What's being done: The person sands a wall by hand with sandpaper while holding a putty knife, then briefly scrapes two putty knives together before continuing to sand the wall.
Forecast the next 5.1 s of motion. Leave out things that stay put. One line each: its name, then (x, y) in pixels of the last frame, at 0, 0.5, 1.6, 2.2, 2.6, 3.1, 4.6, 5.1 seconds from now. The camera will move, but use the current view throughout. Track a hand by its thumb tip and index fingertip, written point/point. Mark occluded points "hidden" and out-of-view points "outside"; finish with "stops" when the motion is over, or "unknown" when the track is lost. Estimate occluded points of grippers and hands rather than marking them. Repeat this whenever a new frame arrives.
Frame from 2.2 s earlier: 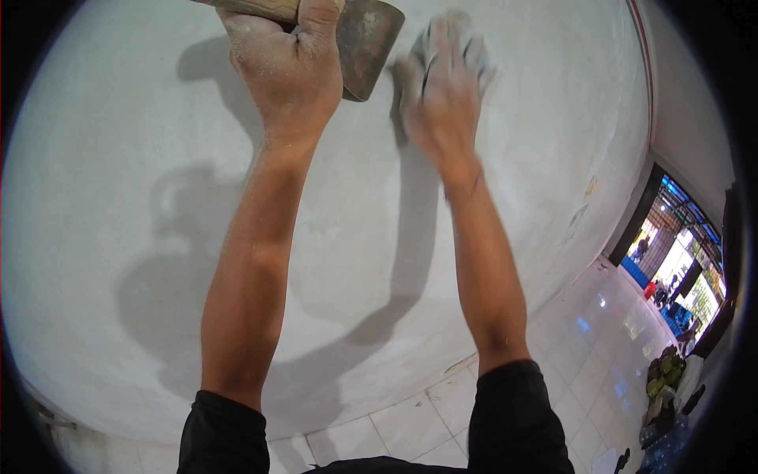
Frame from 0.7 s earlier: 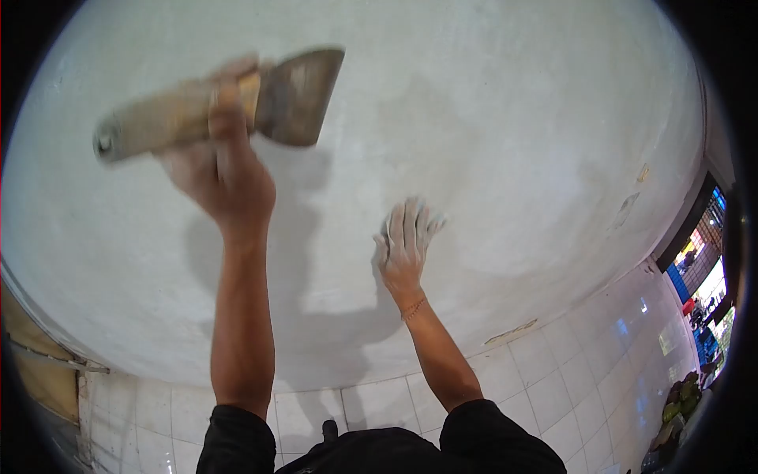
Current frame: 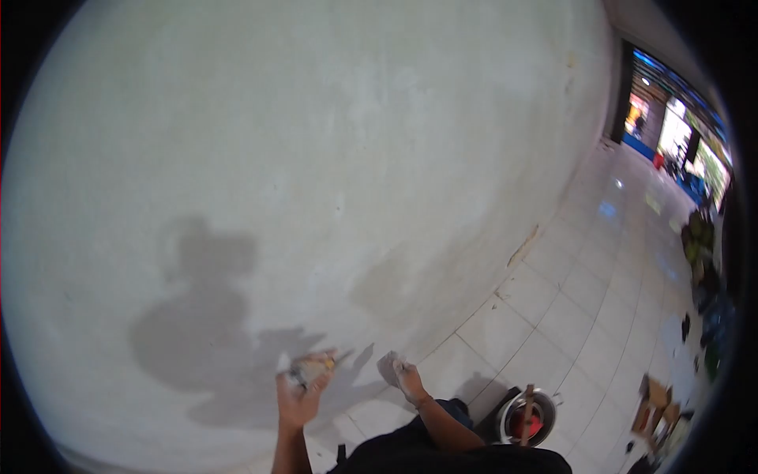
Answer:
wooden-handled putty knife: (317, 366) (354, 413) outside outside hidden hidden hidden hidden
piece of sandpaper: (396, 365) (395, 409) outside outside hidden hidden hidden hidden
left hand: (327, 371)/(324, 362) (350, 421)/(353, 406) outside outside unknown
right hand: (394, 362)/(389, 359) (385, 406)/(376, 402) outside outside unknown

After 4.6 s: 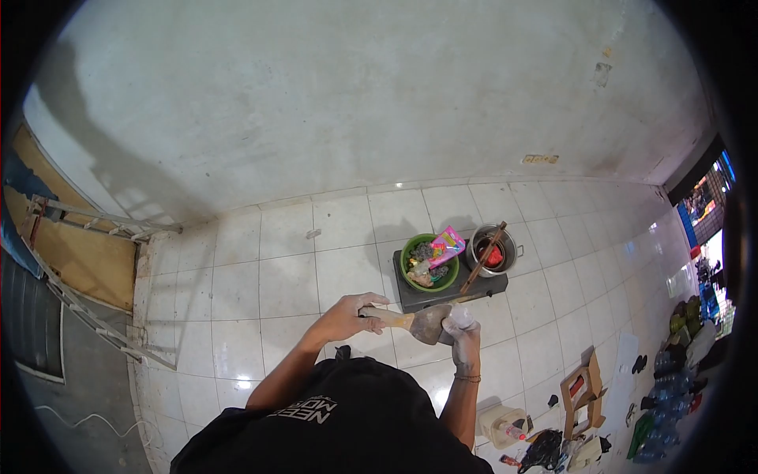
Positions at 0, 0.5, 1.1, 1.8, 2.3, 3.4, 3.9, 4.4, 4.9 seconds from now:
wooden-handled putty knife: (405, 321) (398, 325) (386, 323) (379, 302) (273, 194) (264, 50) (253, 49) (263, 42) (263, 42)
piece of sandpaper: (459, 319) (452, 321) (441, 317) (424, 305) (405, 249) (294, 77) (348, 44) (306, 70) (306, 70)
left hand: (384, 324)/(388, 305) (375, 327)/(380, 308) (368, 329)/(369, 308) (373, 307)/(380, 296) (270, 195)/(273, 190) (255, 50)/(253, 43) (243, 49)/(243, 42) (249, 41)/(251, 36) (248, 40)/(250, 35)
right hand: (444, 321)/(449, 308) (438, 323)/(441, 310) (428, 317)/(428, 305) (428, 307)/(423, 298) (401, 246)/(414, 238) (281, 80)/(296, 69) (332, 39)/(352, 39) (292, 63)/(309, 57) (296, 63)/(313, 61)

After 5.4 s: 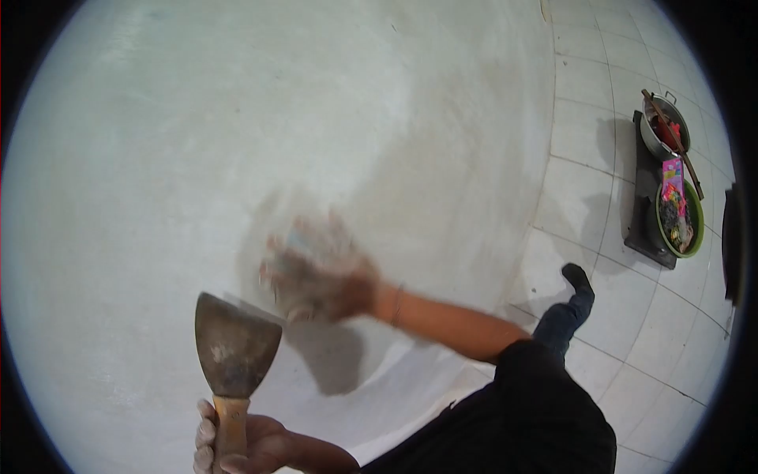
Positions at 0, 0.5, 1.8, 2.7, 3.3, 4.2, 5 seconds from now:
wooden-handled putty knife: (233, 393) (231, 394) (73, 221) (26, 254) hidden hidden hidden
piece of sandpaper: (313, 251) (322, 134) outside hidden hidden outside hidden
left hand: (219, 463)/(198, 441) (226, 458)/(204, 440) (29, 278)/(47, 300) unknown
right hand: (295, 321)/(272, 261) (301, 195)/(291, 137) (189, 27)/outside unknown

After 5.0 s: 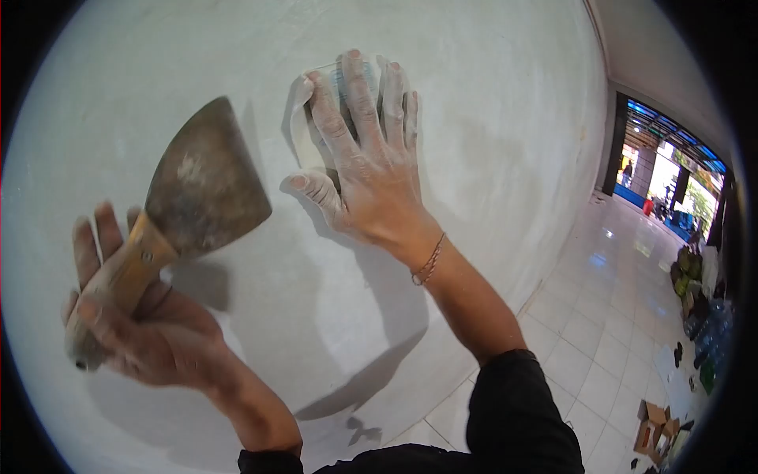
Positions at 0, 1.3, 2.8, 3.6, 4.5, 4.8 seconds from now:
wooden-handled putty knife: (158, 241) (268, 64) (321, 59) (401, 76) (468, 113) (477, 96)
piece of sandpaper: (341, 116) (447, 62) (422, 82) (506, 76) (502, 113) (506, 136)
left hand: (79, 311)/(80, 251) (196, 38)/(182, 49) (270, 20)/(243, 35) (373, 43)/(342, 49) (460, 97)/(433, 85) (481, 77)/(445, 67)
right hand: (312, 138)/(352, 58) (402, 65)/(449, 29) (390, 109)/(423, 53) (478, 83)/(504, 62) (479, 135)/(501, 105) (481, 151)/(503, 110)

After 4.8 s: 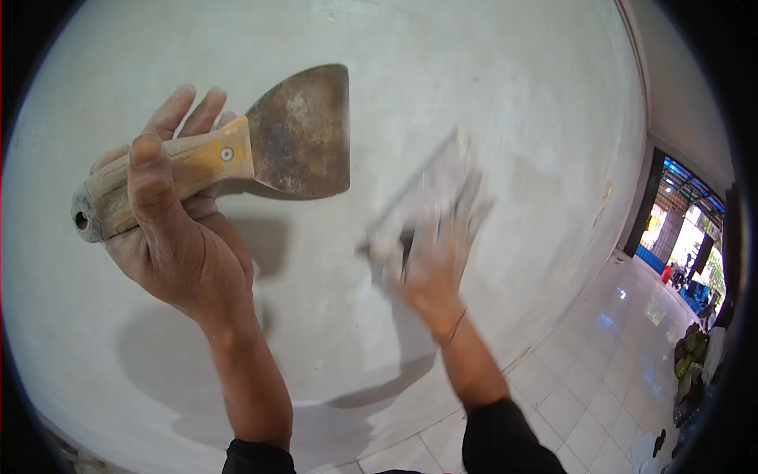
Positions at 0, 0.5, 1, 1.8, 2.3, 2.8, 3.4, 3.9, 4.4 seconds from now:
wooden-handled putty knife: (231, 153) (315, 133) (325, 139) (292, 195) (288, 201) (313, 202) (394, 182) (445, 201) (485, 209)
piece of sandpaper: (426, 199) (452, 132) (434, 216) (469, 119) (446, 190) (437, 241) (497, 210) (552, 168) (523, 213)
left hand: (143, 141)/(159, 120) (244, 108)/(256, 93) (261, 124)/(263, 99) (215, 197)/(213, 172) (211, 212)/(212, 178) (238, 203)/(237, 187) (348, 161)/(331, 144) (422, 185)/(403, 170) (480, 201)/(456, 191)
right hand: (367, 224)/(433, 152) (392, 175)/(479, 126) (378, 267)/(437, 197) (391, 143)/(423, 62) (379, 216)/(445, 150) (390, 280)/(413, 213) (453, 214)/(496, 176) (497, 177)/(531, 148) (489, 217)/(528, 184)

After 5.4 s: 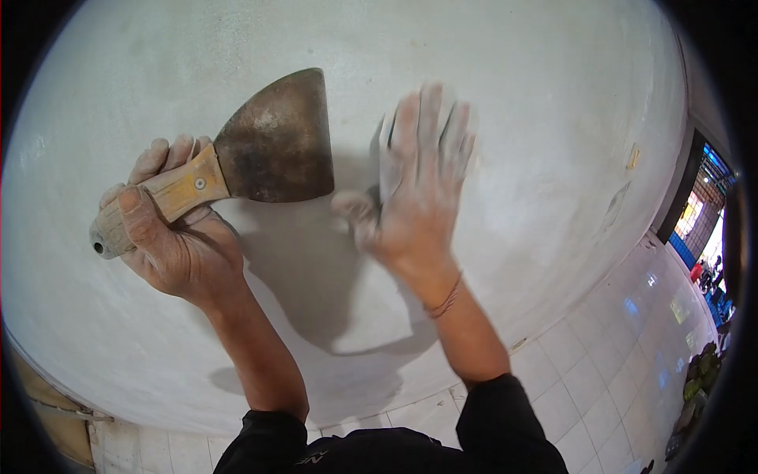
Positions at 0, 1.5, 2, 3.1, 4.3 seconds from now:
wooden-handled putty knife: (213, 175) (365, 172) (366, 189) (431, 231) (418, 252)
piece of sandpaper: (424, 142) (534, 177) (547, 196) (512, 225) (492, 230)
left hand: (123, 201)/(129, 186) (289, 155)/(273, 147) (293, 186)/(295, 163) (385, 256)/(361, 235) (364, 284)/(343, 262)
right hand: (334, 199)/(416, 101) (512, 173)/(565, 153) (474, 196)/(537, 174) (483, 245)/(512, 196) (467, 260)/(491, 195)

